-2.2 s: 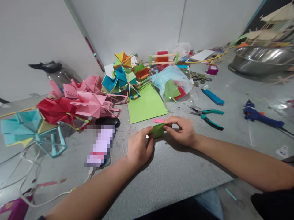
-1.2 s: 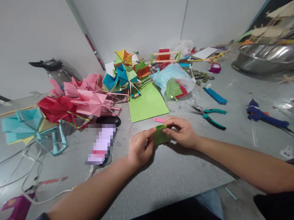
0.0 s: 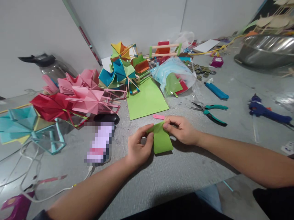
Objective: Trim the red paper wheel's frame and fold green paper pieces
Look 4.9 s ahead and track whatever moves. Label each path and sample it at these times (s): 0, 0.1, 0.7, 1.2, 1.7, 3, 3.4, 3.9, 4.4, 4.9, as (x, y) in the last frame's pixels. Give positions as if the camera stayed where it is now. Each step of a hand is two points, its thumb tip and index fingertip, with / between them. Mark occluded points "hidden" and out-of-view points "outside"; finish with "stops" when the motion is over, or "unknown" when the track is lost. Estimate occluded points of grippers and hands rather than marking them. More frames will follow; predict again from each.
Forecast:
folded green paper piece: (161, 138) (162, 138) (155, 132) (154, 132) (161, 143) (155, 127) (156, 126) (157, 125) (154, 126) (149, 129)
left hand: (151, 134)/(154, 127) (151, 134)/(153, 126) (146, 128)/(146, 121) (144, 126)/(142, 120) (155, 133)/(157, 137) (163, 139)/(142, 114) (152, 133)/(137, 113) (147, 132)/(151, 130) (154, 139)/(163, 130) (158, 144)/(161, 140)
right hand: (162, 125)/(169, 132) (162, 125)/(171, 132) (159, 129)/(166, 134) (160, 131)/(167, 136) (164, 137)/(168, 139) (158, 126)/(169, 134) (160, 129)/(158, 121) (163, 132)/(158, 121) (162, 127)/(158, 118) (167, 122)/(165, 122)

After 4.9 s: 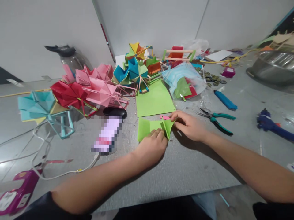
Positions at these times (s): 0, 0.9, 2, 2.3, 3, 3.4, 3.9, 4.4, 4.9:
folded green paper piece: (154, 127) (149, 130) (147, 131) (147, 130) (147, 133) (146, 133) (145, 132) (148, 131) (148, 131)
left hand: (161, 143)/(164, 140) (159, 157)/(160, 143) (159, 158)/(161, 146) (159, 158)/(160, 148) (153, 157)/(163, 147) (153, 159)/(161, 148) (157, 156)/(161, 147) (158, 157)/(160, 143) (157, 156)/(158, 136)
right hand: (173, 123)/(172, 123) (171, 146)/(172, 138) (164, 144)/(161, 144) (163, 145)/(161, 144) (160, 141)/(157, 137) (160, 140)/(157, 140) (161, 143)/(158, 137) (162, 143)/(159, 135) (162, 142)/(163, 137)

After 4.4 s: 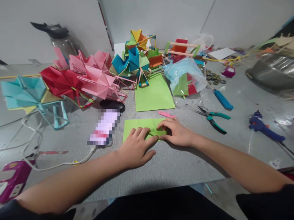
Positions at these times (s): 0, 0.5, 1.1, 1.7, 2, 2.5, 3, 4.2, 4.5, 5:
folded green paper piece: (146, 126) (145, 126) (148, 127) (148, 125) (147, 126) (150, 126) (151, 125) (165, 147) (163, 146) (157, 136)
left hand: (154, 151)/(157, 139) (153, 150)/(155, 131) (157, 156)/(161, 142) (156, 156)/(160, 143) (156, 158)/(161, 144) (155, 158)/(160, 143) (156, 149)/(157, 143) (154, 146)/(149, 130) (147, 137)/(149, 131) (144, 134)/(145, 125)
right hand: (159, 138)/(156, 131) (159, 138)/(160, 132) (161, 136)/(161, 131) (155, 119)/(163, 124) (156, 127)/(159, 120) (170, 131)/(169, 125) (163, 136)/(168, 139) (166, 138)/(161, 127) (164, 135)/(164, 134) (165, 146)/(163, 147)

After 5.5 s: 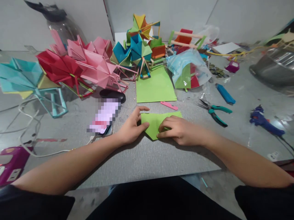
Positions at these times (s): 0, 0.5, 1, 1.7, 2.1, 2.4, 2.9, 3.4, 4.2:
folded green paper piece: (159, 123) (160, 122) (164, 124) (165, 122) (165, 128) (164, 129) stops
left hand: (149, 124)/(150, 112) (151, 143)/(154, 141) (151, 142)/(155, 135) (155, 138)/(160, 133) (156, 139)/(163, 136) (157, 140)/(164, 134) (159, 140)/(156, 132) (158, 139)/(156, 130) (158, 139)/(152, 134)
right hand: (165, 134)/(157, 139) (164, 140)/(159, 144) (161, 145)/(152, 144) (164, 141)/(157, 140) (165, 132)/(160, 128) (161, 133)/(157, 127) (160, 134)/(160, 131) (160, 132)/(163, 133) (160, 140)/(153, 127)

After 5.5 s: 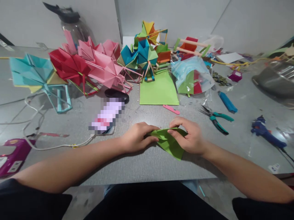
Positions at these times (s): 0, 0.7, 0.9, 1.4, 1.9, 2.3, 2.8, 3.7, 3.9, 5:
folded green paper piece: (169, 142) (170, 153) (170, 153) (169, 153) (167, 158) (167, 154) (169, 150) (170, 141) (168, 143) (171, 156)
left hand: (158, 138)/(160, 133) (157, 136)/(162, 135) (158, 138)/(163, 136) (158, 142)/(169, 136) (157, 139)/(160, 140) (156, 136)/(158, 141) (157, 133)/(158, 137) (154, 128)/(151, 132) (155, 131)/(152, 136) (158, 145)/(156, 149)
right hand: (169, 130)/(170, 131) (166, 139)/(164, 143) (167, 141)/(165, 144) (169, 145)/(165, 149) (165, 142)/(166, 143) (162, 144)/(167, 147) (163, 141)/(168, 144) (165, 137)/(163, 138) (164, 139)/(164, 139) (169, 145)/(155, 141)

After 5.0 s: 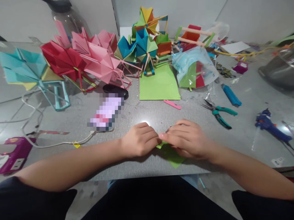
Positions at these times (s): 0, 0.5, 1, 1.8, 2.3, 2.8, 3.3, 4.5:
folded green paper piece: (172, 152) (169, 148) (168, 129) (165, 124) (169, 125) (171, 130) (175, 144) (169, 146)
left hand: (158, 141)/(157, 145) (157, 141)/(157, 143) (156, 127)/(150, 135) (152, 135)/(154, 134) (150, 136)/(152, 134) (149, 137)/(151, 136) (157, 131)/(155, 121) (150, 134)/(159, 136)
right hand: (170, 141)/(155, 138) (169, 139)/(158, 138) (174, 126)/(174, 113) (163, 134)/(161, 130) (161, 146)/(164, 127) (166, 117)/(167, 109) (165, 126)/(174, 127) (176, 140)/(174, 144)

